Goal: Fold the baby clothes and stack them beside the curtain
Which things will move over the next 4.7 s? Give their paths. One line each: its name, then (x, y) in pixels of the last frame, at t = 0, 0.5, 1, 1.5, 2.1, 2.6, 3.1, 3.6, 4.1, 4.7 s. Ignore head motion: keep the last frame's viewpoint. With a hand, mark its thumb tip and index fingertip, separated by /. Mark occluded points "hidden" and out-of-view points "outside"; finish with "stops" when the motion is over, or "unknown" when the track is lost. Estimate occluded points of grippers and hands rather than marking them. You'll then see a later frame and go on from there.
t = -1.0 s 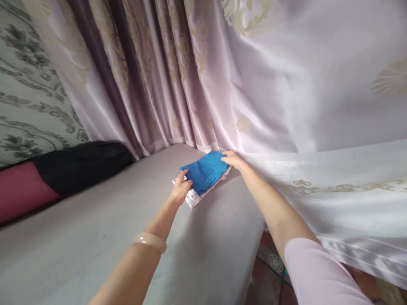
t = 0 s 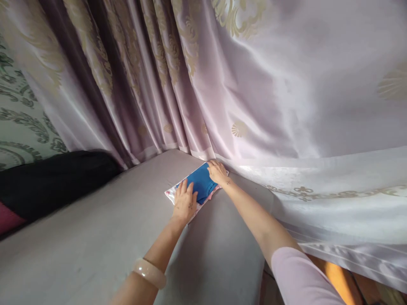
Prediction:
blue folded garment: (201, 181) (154, 211) stops
left hand: (196, 193)/(194, 184) (201, 203)/(201, 192) (153, 243)/(155, 226) outside outside outside unknown
right hand: (209, 168)/(208, 163) (203, 171)/(204, 166) (188, 185)/(185, 179) (182, 193)/(178, 186) (114, 240)/(117, 226) outside unknown

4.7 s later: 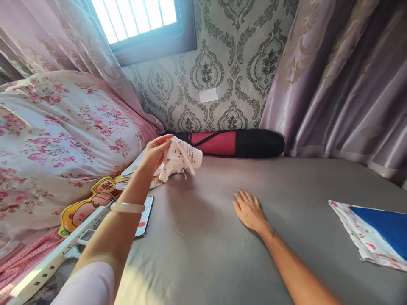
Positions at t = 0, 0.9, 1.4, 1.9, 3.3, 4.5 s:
white baby shirt with hippo print: (177, 158) (219, 193) (237, 190) (248, 232) (243, 244) (230, 206)
left hand: (173, 141)/(173, 136) (238, 181)/(240, 172) (215, 195)/(219, 189) (216, 179)/(211, 181) (215, 194)/(215, 190) (214, 167)/(208, 170)
right hand: (235, 203)/(234, 194) (247, 190)/(242, 179) (273, 180)/(268, 176) (282, 193)/(291, 207) (261, 197)/(259, 200) (279, 172)/(274, 172)

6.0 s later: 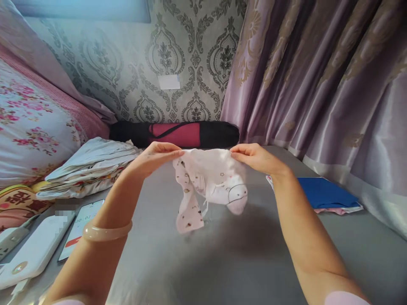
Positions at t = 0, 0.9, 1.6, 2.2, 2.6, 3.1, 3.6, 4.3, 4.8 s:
white baby shirt with hippo print: (207, 180) (209, 171) (208, 238) (204, 222) (203, 201) (204, 195) (204, 194) (204, 191) (205, 189)
left hand: (183, 153)/(184, 154) (182, 142)/(183, 143) (148, 166)/(154, 157) (185, 182)/(184, 185) (187, 171)/(187, 174) (193, 168)/(193, 169) (192, 166)/(191, 168) (231, 195)/(230, 191) (234, 200)/(232, 188)
right hand: (233, 155)/(228, 156) (241, 138)/(236, 139) (259, 151)/(251, 148) (219, 181)/(221, 185) (217, 171)/(219, 173) (216, 168)/(214, 167) (213, 166)/(213, 167) (243, 189)/(249, 190) (252, 177)/(254, 177)

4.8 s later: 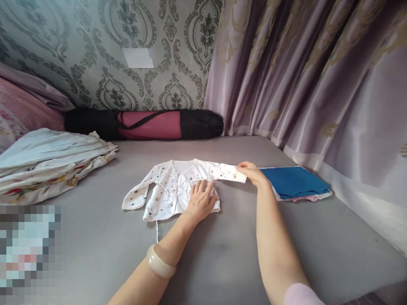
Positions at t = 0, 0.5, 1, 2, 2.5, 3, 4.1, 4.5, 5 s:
white baby shirt with hippo print: (182, 187) (182, 187) (183, 189) (176, 191) (174, 191) (180, 188) stops
left hand: (215, 196)/(213, 183) (215, 198)/(211, 185) (197, 184)/(195, 173) (120, 181)/(123, 180) (107, 181)/(106, 182) unknown
right hand: (234, 170)/(237, 169) (244, 172)/(243, 166) (210, 169)/(211, 161) (191, 161)/(190, 157) (164, 167)/(161, 167) (154, 166)/(153, 166) (153, 168)/(153, 168) (148, 171)/(151, 165) (184, 191)/(187, 195)

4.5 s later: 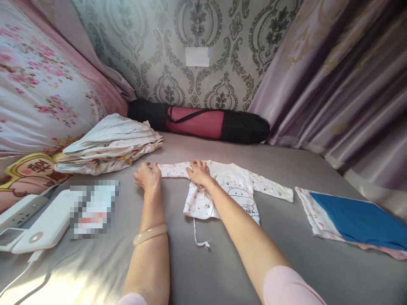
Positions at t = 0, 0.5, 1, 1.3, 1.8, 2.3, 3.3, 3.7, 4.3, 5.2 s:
white baby shirt with hippo print: (220, 192) (227, 196) (227, 193) (227, 194) (233, 197) (232, 196) (224, 194) (219, 192) stops
left hand: (156, 164)/(153, 164) (215, 185)/(215, 189) (211, 209)/(207, 201) (205, 204)/(206, 206) (215, 192)/(214, 195) (227, 206)/(229, 209) (197, 203)/(193, 207) (192, 205)/(190, 213) (188, 208)/(186, 216) (186, 218)/(184, 217)
right hand: (189, 167)/(191, 161) (224, 197)/(227, 202) (220, 214)/(219, 201) (228, 206)/(225, 204) (239, 186)/(233, 184) (232, 189)/(226, 187) (221, 172)/(220, 175) (213, 173)/(212, 171) (220, 169)/(216, 167) (200, 170)/(205, 162)

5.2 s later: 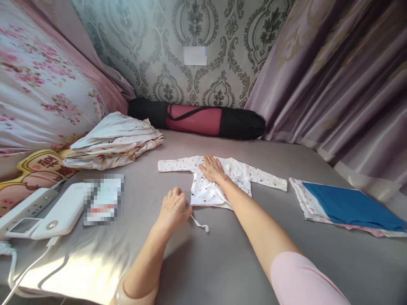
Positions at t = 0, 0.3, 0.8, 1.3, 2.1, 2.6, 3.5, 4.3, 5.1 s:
left hand: (188, 207)/(186, 206) (184, 205)/(186, 206) (195, 205)/(190, 203) (183, 202)/(184, 199) (217, 182)/(212, 185) (215, 180)/(212, 182) (211, 191)/(214, 188) (217, 181)/(216, 182) (214, 177)/(220, 167)
right hand: (200, 164)/(204, 157) (200, 166)/(203, 157) (201, 196)/(197, 194) (214, 186)/(208, 183) (221, 200)/(216, 188) (251, 186)/(254, 192) (254, 211)/(252, 210) (238, 180)/(236, 178) (224, 167)/(221, 167)

